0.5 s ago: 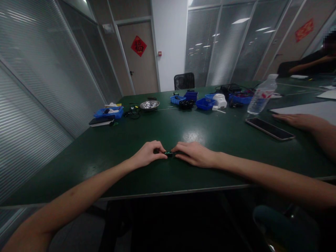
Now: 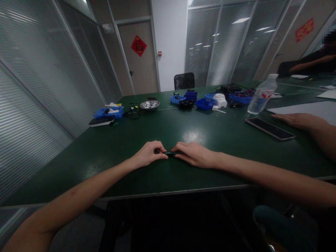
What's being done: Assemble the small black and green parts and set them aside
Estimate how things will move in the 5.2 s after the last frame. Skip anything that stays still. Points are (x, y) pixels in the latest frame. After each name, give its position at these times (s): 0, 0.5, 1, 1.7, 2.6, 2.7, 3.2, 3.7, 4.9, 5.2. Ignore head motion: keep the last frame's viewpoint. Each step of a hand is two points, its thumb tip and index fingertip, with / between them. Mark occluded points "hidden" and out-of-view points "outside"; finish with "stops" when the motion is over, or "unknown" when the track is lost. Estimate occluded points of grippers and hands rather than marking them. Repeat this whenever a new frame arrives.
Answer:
small dark-handled screwdriver: (176, 153) (178, 151) (181, 153) (182, 150) (182, 151) (182, 151) (181, 151) (178, 154) (180, 143) (179, 143)
left hand: (169, 158)/(165, 156) (169, 159)/(164, 156) (168, 159)/(164, 156) (168, 159)/(165, 156) (167, 158)/(164, 155) (167, 158)/(164, 155) (168, 158)/(165, 155) (169, 159)/(167, 157) (158, 151)/(164, 144) (158, 151)/(165, 145)
right hand: (177, 158)/(173, 154) (178, 154)/(174, 151) (180, 156)/(176, 153) (182, 154)/(178, 151) (181, 156)/(177, 153) (181, 156)/(177, 153) (181, 156)/(176, 153) (178, 158)/(173, 155) (181, 145)/(175, 143) (181, 145)/(174, 143)

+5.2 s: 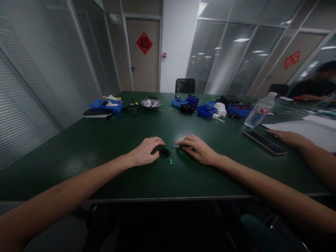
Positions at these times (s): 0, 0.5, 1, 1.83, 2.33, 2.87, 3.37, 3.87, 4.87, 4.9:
small black plastic housing: (165, 151) (165, 151) (165, 151) hidden hidden hidden (86, 131) stops
left hand: (159, 152)/(167, 147) (160, 153)/(167, 148) (161, 155)/(169, 148) (170, 164)/(173, 165) (121, 135)/(122, 135) (95, 131)/(91, 131) (82, 124)/(80, 123) (85, 127)/(82, 127) (87, 129)/(84, 129) (88, 129)/(84, 129)

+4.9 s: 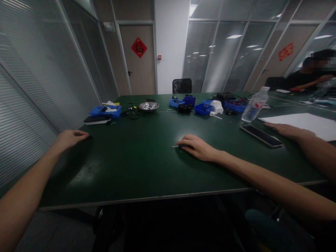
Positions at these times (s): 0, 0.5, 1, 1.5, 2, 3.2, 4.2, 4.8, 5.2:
small black plastic housing: (89, 137) (88, 137) (88, 138) (88, 138) (89, 138) (147, 145) (165, 151) stops

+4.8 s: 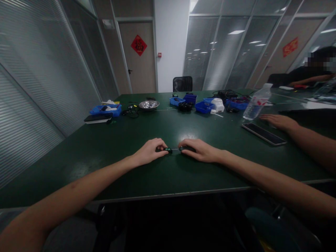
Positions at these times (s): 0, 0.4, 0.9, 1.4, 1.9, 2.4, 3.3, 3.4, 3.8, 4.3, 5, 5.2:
small green circuit board: (167, 149) (168, 149) (169, 150) (170, 151) (170, 151) (174, 153) (172, 152) (172, 161) stops
left hand: (168, 153)/(167, 152) (169, 153)/(167, 152) (170, 153)/(168, 153) (170, 153)/(170, 153) (172, 156)/(170, 153) (175, 156)/(172, 155) (169, 151)/(170, 150) (169, 150)/(170, 150) (168, 151)/(170, 149) (166, 151)/(171, 149) (166, 153)/(172, 150) (168, 156)/(175, 151)

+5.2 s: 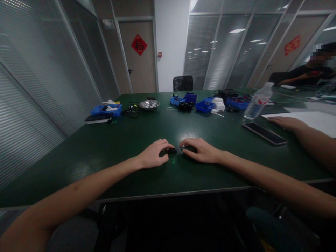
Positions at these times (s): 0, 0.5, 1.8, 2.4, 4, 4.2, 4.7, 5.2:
small black plastic housing: (171, 151) (171, 155) (171, 155) (165, 152) (88, 133) (89, 133) hidden hidden
left hand: (169, 156)/(175, 151) (177, 165)/(178, 155) (177, 165)/(177, 155) (168, 155)/(171, 151) (92, 128)/(85, 132) (88, 130)/(84, 132) (90, 131)/(87, 132) (90, 131)/(88, 133)
right hand: (184, 153)/(180, 149) (184, 156)/(180, 153) (183, 156)/(178, 152) (183, 154)/(179, 151) (184, 154)/(180, 150) (184, 151)/(180, 150) (189, 144)/(178, 145) (190, 147)/(179, 145)

